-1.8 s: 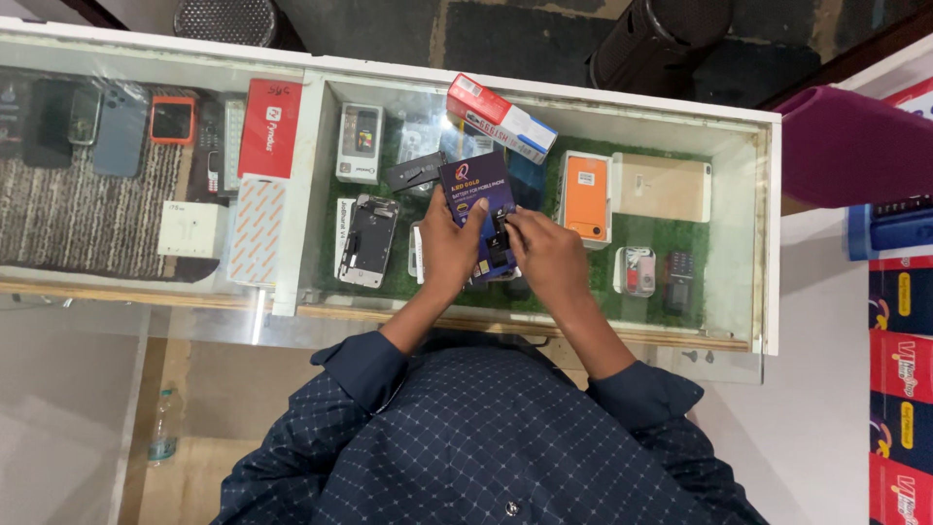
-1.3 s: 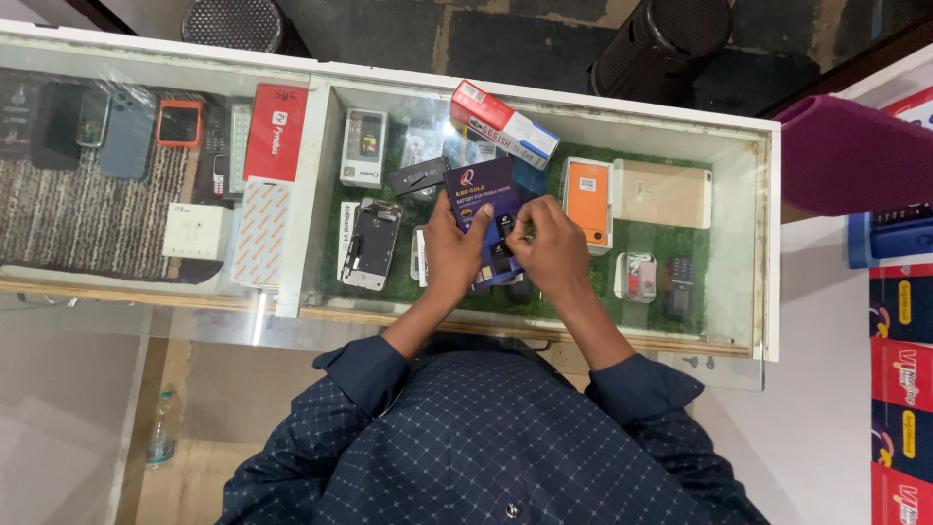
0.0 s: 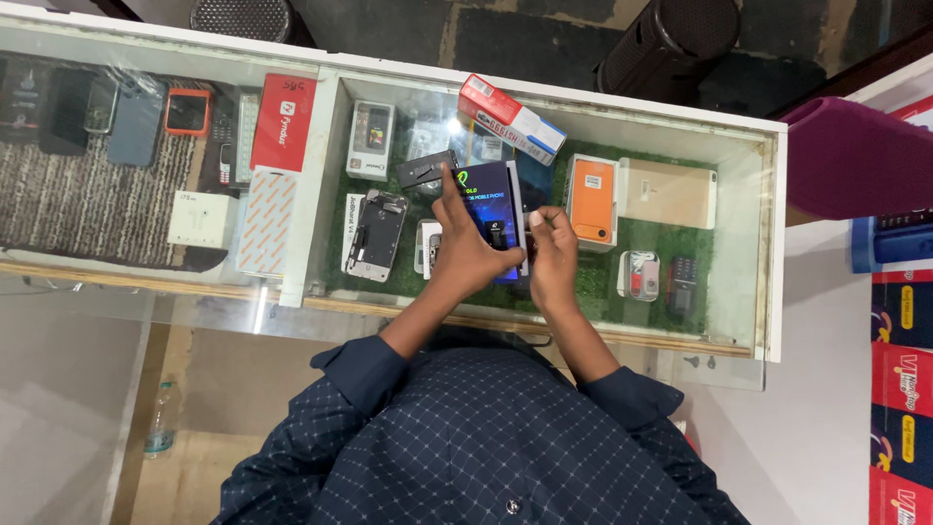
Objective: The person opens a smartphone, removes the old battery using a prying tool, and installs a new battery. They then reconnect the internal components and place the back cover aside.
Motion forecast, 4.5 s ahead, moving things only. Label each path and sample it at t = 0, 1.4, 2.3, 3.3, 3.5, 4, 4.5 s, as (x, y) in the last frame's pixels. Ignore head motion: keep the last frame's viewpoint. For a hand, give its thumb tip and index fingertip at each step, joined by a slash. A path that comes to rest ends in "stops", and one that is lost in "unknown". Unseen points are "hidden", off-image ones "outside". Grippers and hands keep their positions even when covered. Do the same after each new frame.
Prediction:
purple battery box: (491, 217) (496, 221) (621, 225) (615, 230) stops
black battery with blue print: hidden (543, 215) (647, 255) (484, 269) (481, 269) (472, 260) (471, 275)
left hand: (520, 251)/(432, 167) (458, 251)/(448, 186) (613, 246)/(595, 193) (453, 276)/(462, 265) (449, 272)/(457, 268) (449, 257)/(450, 248) (454, 267)/(456, 265)
right hand: (538, 213)/(534, 215) (551, 211)/(543, 201) (649, 253)/(655, 233) (511, 279)/(510, 263) (513, 281)/(510, 263) (494, 267)/(497, 252) (492, 293)/(503, 280)

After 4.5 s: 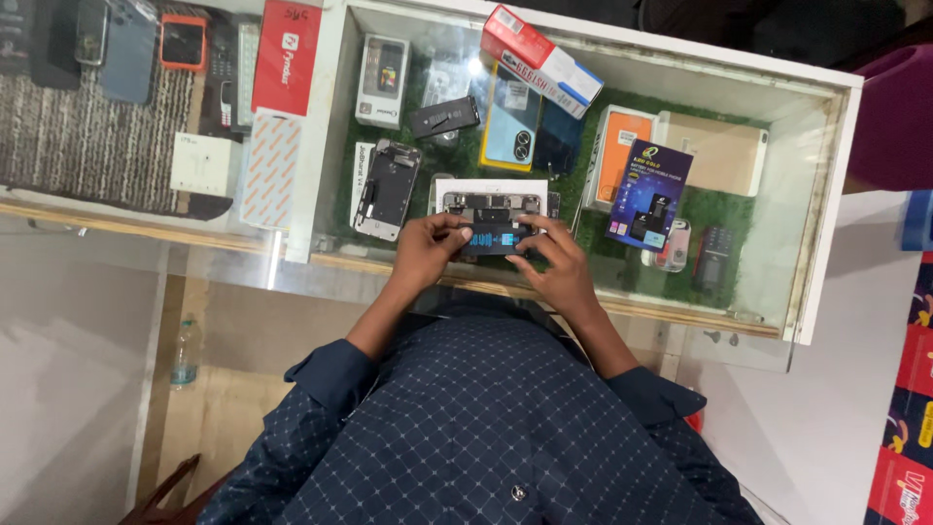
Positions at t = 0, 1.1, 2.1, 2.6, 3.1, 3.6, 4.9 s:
black battery with blue print: (488, 239) (489, 240) (489, 226) (485, 226) (485, 225) (488, 225) (494, 196)
open smartphone body: (491, 214) (491, 214) (493, 219) (491, 219) (491, 218) (493, 217) (505, 192)
left hand: (470, 230)/(472, 227) (470, 231)/(472, 227) (442, 206)/(441, 193) (445, 210)/(441, 192) (450, 221)/(444, 191) (453, 229)/(449, 190) (463, 176)/(461, 144)
right hand: (510, 260)/(523, 247) (509, 263)/(519, 232) (514, 246)/(522, 223) (506, 247)/(513, 224) (509, 245)/(517, 224) (526, 234)/(539, 211) (527, 221)/(526, 201)

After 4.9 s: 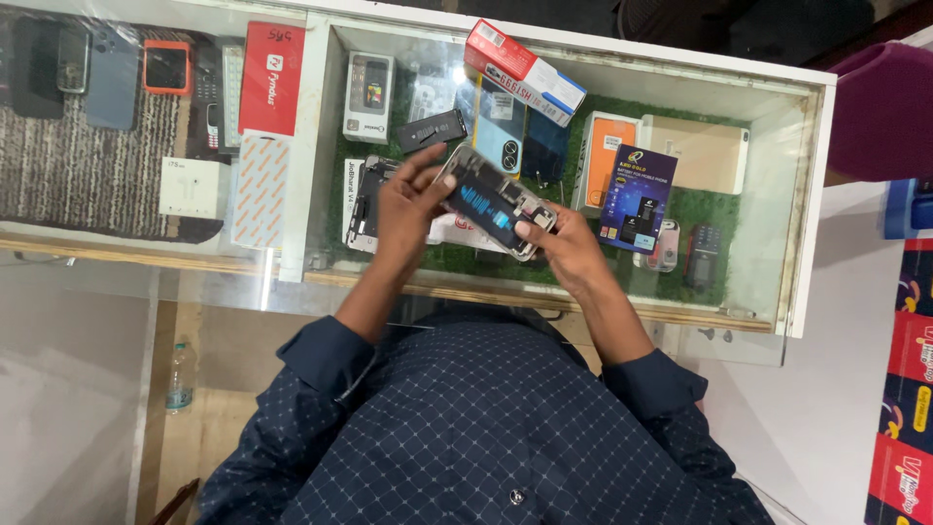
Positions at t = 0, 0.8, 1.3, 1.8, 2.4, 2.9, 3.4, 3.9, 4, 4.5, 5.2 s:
black battery with blue print: (484, 206) (510, 184) (516, 188) (520, 189) (519, 193) stops
open smartphone body: (494, 201) (519, 179) (524, 184) (529, 187) stops
left hand: (453, 188)/(449, 157) (499, 189)/(511, 177) (504, 195)/(516, 179) (513, 200)/(524, 186) (511, 202)/(524, 187) (520, 220)/(526, 202) stops
right hand: (517, 229)/(515, 209) (558, 205)/(553, 190) (556, 211)/(554, 201) (557, 210)/(557, 207) (560, 215)/(558, 212) (562, 217)/(558, 212) (564, 209)/(558, 207) (561, 214)/(555, 206) (560, 215)/(554, 204) (553, 216)/(556, 215) (564, 219)/(558, 206)

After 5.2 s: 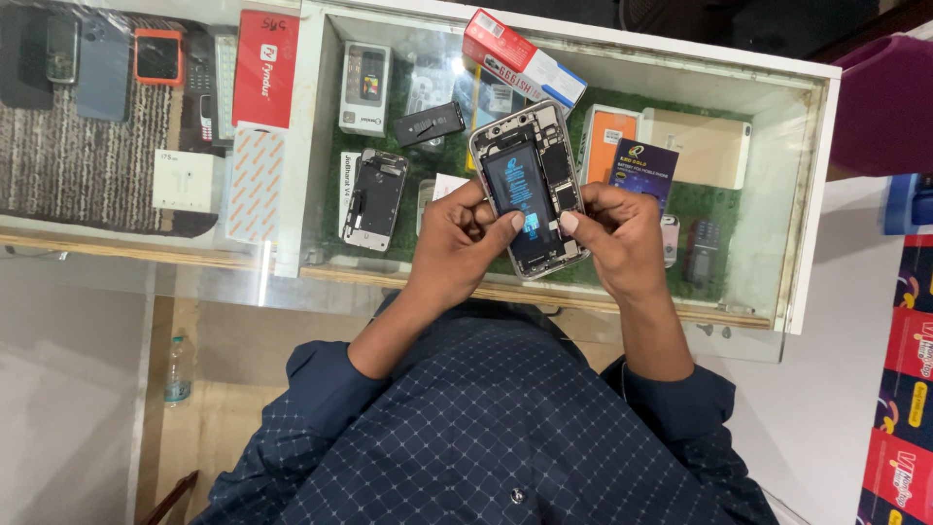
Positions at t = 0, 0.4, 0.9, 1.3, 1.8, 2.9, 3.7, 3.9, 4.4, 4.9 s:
black battery with blue print: (522, 197) (523, 195) (517, 194) (515, 196) (497, 198) (486, 222) stops
open smartphone body: (531, 191) (532, 188) (524, 185) (522, 191) (501, 194) (483, 216) (464, 222) (469, 222) (479, 232) (479, 232)
phone screen assembly: (375, 200) (375, 200) (375, 200) (375, 200) (375, 200) (375, 200) (374, 195) (381, 194) (405, 189) (465, 188)
left hand: (519, 219)/(524, 199) (520, 218)/(524, 199) (516, 211)/(519, 195) (511, 209)/(519, 188) (497, 208)/(503, 188) (462, 224)/(475, 235) (401, 224)/(341, 177) (400, 220)/(353, 178) (407, 217)/(417, 184) (483, 221)/(492, 165)
right hand: (566, 217)/(560, 204) (559, 215)/(555, 205) (555, 213)/(552, 208) (550, 211)/(546, 208) (535, 209)/(531, 208) (502, 252)/(512, 190) (515, 225)/(519, 203) (520, 224)/(524, 204) (513, 228)/(516, 204) (490, 246)/(501, 211)

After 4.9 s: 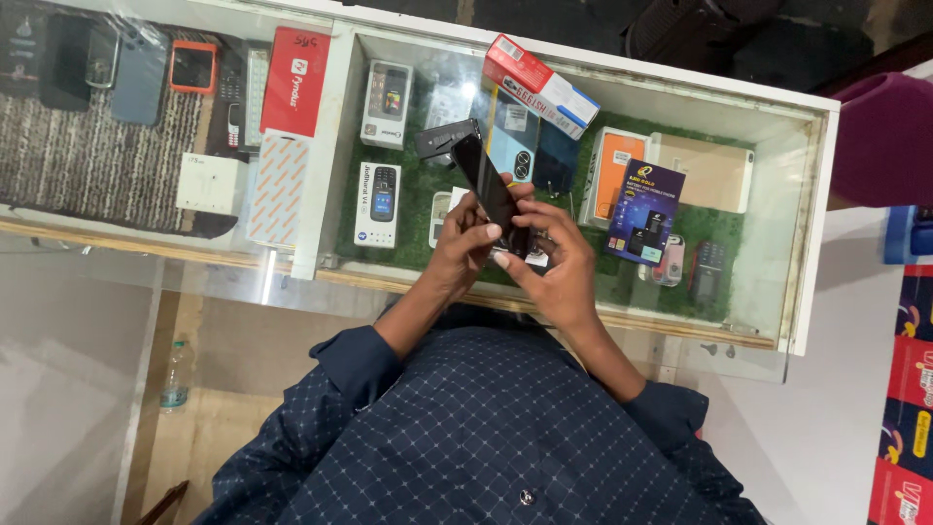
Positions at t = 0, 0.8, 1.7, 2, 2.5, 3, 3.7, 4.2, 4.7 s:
phone screen assembly: (488, 193) (542, 192) (538, 186) (521, 193) (514, 199) (509, 198) (506, 203) (500, 205) (493, 205)
left hand: (498, 229)/(508, 177) (503, 203)/(512, 205) (488, 175)/(493, 157) (477, 185)/(482, 168) (472, 194)/(480, 174) (471, 193)/(479, 179) (470, 194)/(479, 182) (469, 197)/(475, 185) (467, 197)/(472, 186)
right hand: (505, 252)/(516, 220) (589, 208)/(561, 206) (556, 202)/(558, 187) (542, 204)/(548, 189) (538, 206)/(540, 193) (537, 206)/(536, 193) (531, 208)/(529, 196) (534, 213)/(530, 197) (521, 242)/(538, 219)

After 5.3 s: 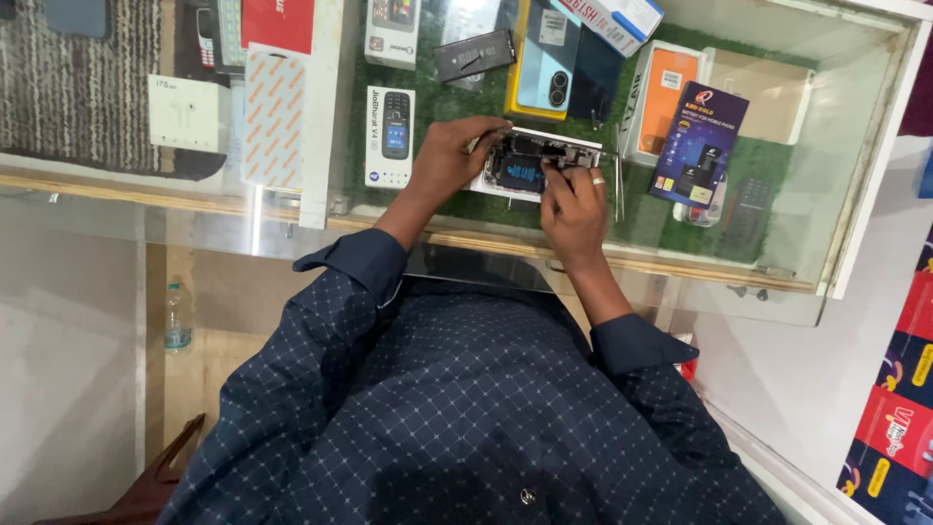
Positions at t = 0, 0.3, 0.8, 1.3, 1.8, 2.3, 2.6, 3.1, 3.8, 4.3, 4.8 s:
right hand: (548, 180)/(543, 160) (547, 179)/(541, 153) (548, 178)/(541, 152) (550, 178)/(540, 151) (553, 176)/(540, 150) (551, 171)/(540, 148) stops

